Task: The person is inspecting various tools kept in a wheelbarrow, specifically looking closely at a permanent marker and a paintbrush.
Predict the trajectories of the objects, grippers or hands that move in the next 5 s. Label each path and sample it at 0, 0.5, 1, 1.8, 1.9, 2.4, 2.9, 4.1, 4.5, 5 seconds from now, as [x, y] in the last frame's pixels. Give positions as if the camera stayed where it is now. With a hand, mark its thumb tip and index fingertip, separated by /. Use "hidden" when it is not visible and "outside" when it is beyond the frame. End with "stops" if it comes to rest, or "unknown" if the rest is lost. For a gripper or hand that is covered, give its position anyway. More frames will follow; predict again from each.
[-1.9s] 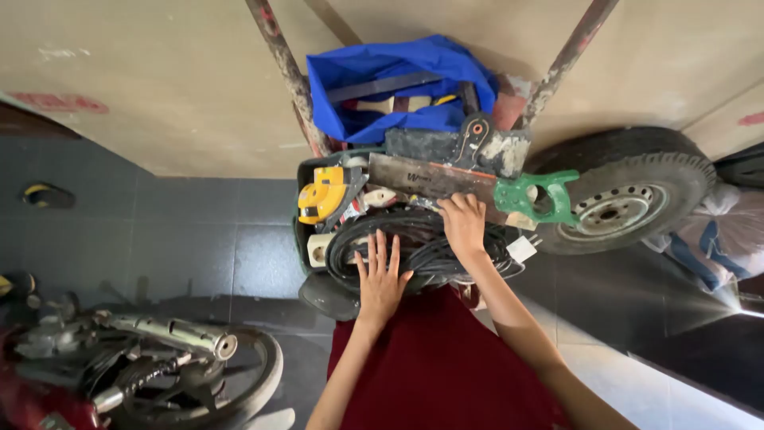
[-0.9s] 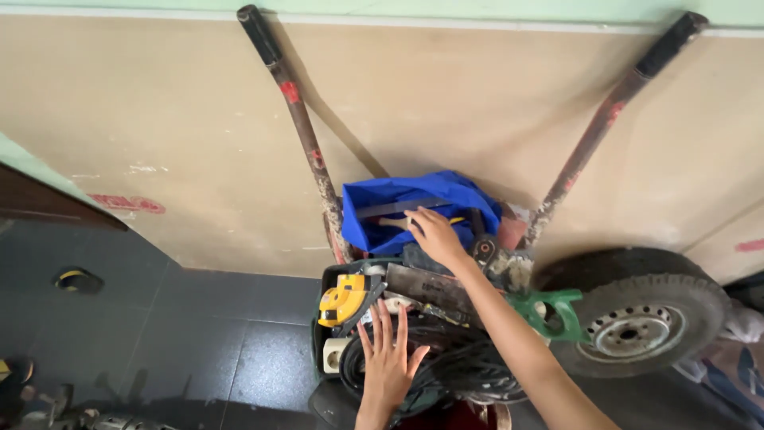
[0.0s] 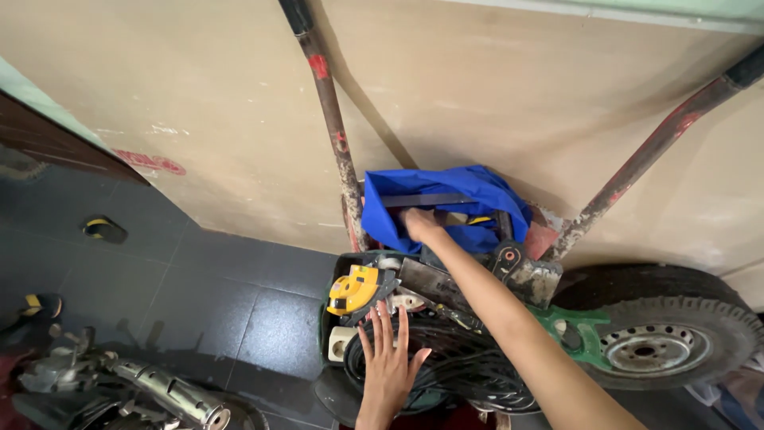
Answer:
white permanent marker: hidden hidden [436, 224] [418, 236] [420, 232] [432, 207] [434, 194] [427, 326] [403, 329] [422, 329]
paintbrush with red-tipped wooden handle: [439, 217] [439, 217] [439, 217] [419, 217] [417, 216] [423, 211] [442, 219] stops
left hand: [428, 348]/[399, 308] [430, 354]/[402, 311] [432, 357]/[406, 312] [432, 360]/[406, 314] [432, 360]/[406, 314] [431, 368]/[404, 323] [430, 375]/[403, 329] [411, 325]/[414, 310] [406, 330]/[419, 322] [424, 348]/[432, 335]
right hand: [406, 220]/[404, 221] [410, 224]/[409, 222] [438, 232]/[440, 216] [433, 233]/[430, 226] [429, 223]/[427, 213] [440, 217]/[441, 207] [436, 207]/[443, 198] [438, 348]/[463, 296] [430, 376]/[447, 326] [455, 381]/[466, 350]

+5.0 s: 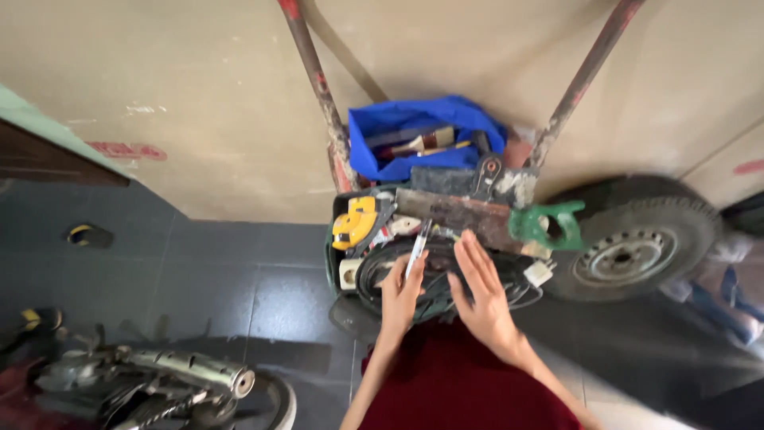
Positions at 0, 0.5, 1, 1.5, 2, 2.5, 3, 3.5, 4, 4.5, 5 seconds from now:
white permanent marker: [417, 250] [424, 249] [425, 264] [428, 263] [422, 244] [411, 243] [415, 239] [413, 251] [424, 269] [414, 253] [407, 266]
left hand: [420, 264]/[426, 255] [418, 263]/[428, 258] [410, 271]/[416, 267] [410, 274]/[413, 289] [395, 272]/[405, 288] [391, 269]/[408, 255] [391, 267]/[409, 251] [392, 274]/[404, 249] [410, 301]/[410, 276] [375, 280]/[389, 292] [380, 279]/[400, 270]
right hand: [451, 278]/[457, 245] [453, 261]/[439, 231] [445, 258]/[427, 236] [435, 277]/[439, 248] [421, 285]/[420, 254] [420, 290]/[417, 256] [412, 301]/[401, 268] [425, 299]/[402, 272] [435, 292]/[411, 274] [404, 301]/[387, 279] [417, 287]/[409, 261]

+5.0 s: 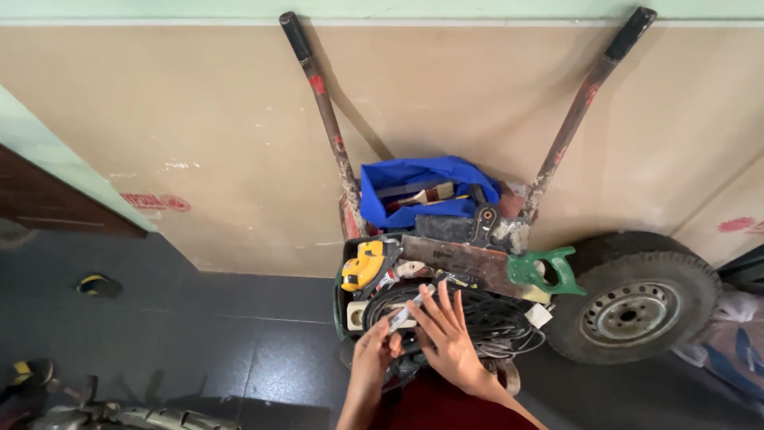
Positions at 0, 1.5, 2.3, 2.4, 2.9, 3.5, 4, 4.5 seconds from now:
white permanent marker: [408, 309] [416, 301] [431, 303] [433, 305] [428, 321] [427, 314] [430, 327] [437, 325]
left hand: [383, 322]/[402, 313] [387, 324]/[405, 319] [404, 323]/[414, 312] [406, 321]/[420, 314] [414, 328]/[419, 320] [401, 325]/[420, 335] [409, 331]/[413, 358] [415, 340]/[426, 335]
right hand: [418, 329]/[411, 302] [421, 344]/[409, 312] [451, 323]/[454, 287] [453, 322]/[457, 286] [448, 322]/[446, 306] [450, 324]/[442, 296] [443, 334]/[435, 304] [452, 331]/[432, 311]

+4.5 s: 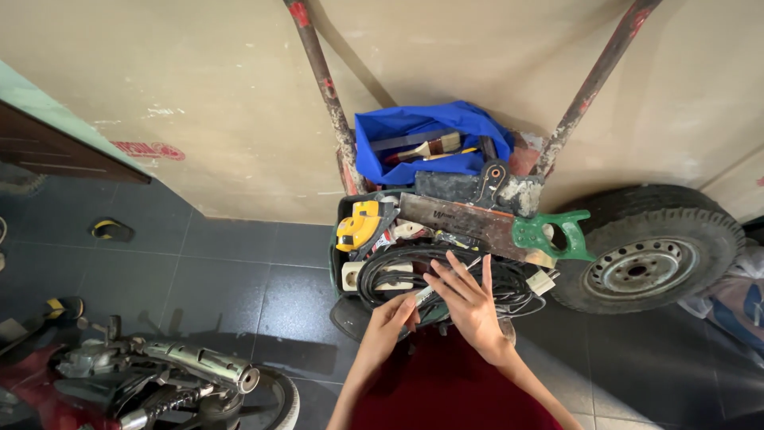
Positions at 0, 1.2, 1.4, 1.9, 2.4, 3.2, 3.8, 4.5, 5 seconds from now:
white permanent marker: [434, 287] [429, 266] [426, 265] [436, 286] [444, 269] [441, 263] [442, 269] [433, 275] [423, 287]
left hand: [410, 301]/[423, 296] [395, 293]/[414, 284] [393, 292]/[412, 285] [407, 294]/[428, 293] [413, 293]/[427, 297] [411, 292]/[428, 291] [416, 298]/[426, 282] [404, 302]/[414, 289] [387, 300]/[410, 306]
right hand: [449, 294]/[429, 274] [433, 309]/[413, 290] [437, 300]/[420, 285] [448, 292]/[430, 272] [451, 289]/[442, 270] [446, 291]/[438, 268] [464, 280]/[466, 252] [458, 281]/[461, 249] [450, 277]/[451, 257]

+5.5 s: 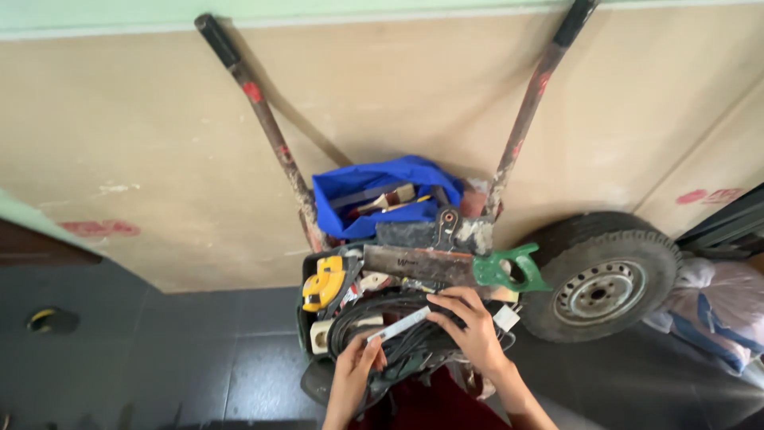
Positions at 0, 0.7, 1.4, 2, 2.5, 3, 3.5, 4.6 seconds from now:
white permanent marker: [402, 325] [405, 311] [397, 306] [395, 301] [382, 310] [382, 310] [380, 309] [379, 316]
left hand: [375, 342]/[385, 345] [380, 337]/[398, 339] [374, 336]/[388, 323] [369, 333]/[386, 324] [358, 339]/[376, 341] [358, 343]/[377, 347] [358, 345]/[375, 333] [356, 342]/[376, 346]
right hand: [432, 320]/[432, 300] [420, 322]/[423, 281] [398, 347]/[393, 309] [384, 358]/[376, 314] [383, 370]/[370, 329] [383, 378]/[367, 341] [385, 387]/[366, 355] [392, 362]/[378, 338]

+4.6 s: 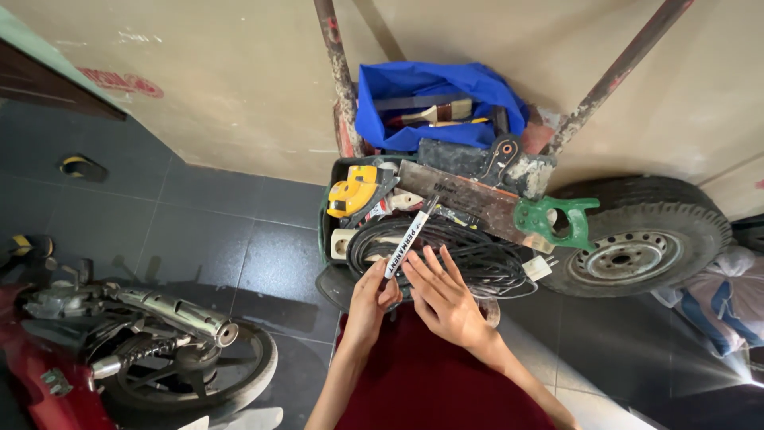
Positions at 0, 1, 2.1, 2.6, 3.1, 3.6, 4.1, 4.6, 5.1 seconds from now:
white permanent marker: [408, 241] [420, 258] [407, 249] [404, 249] [405, 252] [408, 255] [410, 261] [419, 270] [417, 264]
left hand: [380, 262]/[399, 270] [382, 272]/[393, 295] [370, 265]/[384, 290] [370, 269]/[388, 264] [373, 272]/[391, 262] [383, 278]/[391, 260] [385, 280]/[391, 262] [416, 285]/[410, 272] [417, 275]/[414, 263]
right hand: [415, 291]/[407, 265] [424, 275]/[407, 258] [409, 285]/[403, 259] [412, 277]/[417, 245] [419, 271]/[427, 236] [425, 270]/[440, 237] [439, 265]/[454, 232] [453, 277]/[453, 249] [440, 274]/[442, 242]

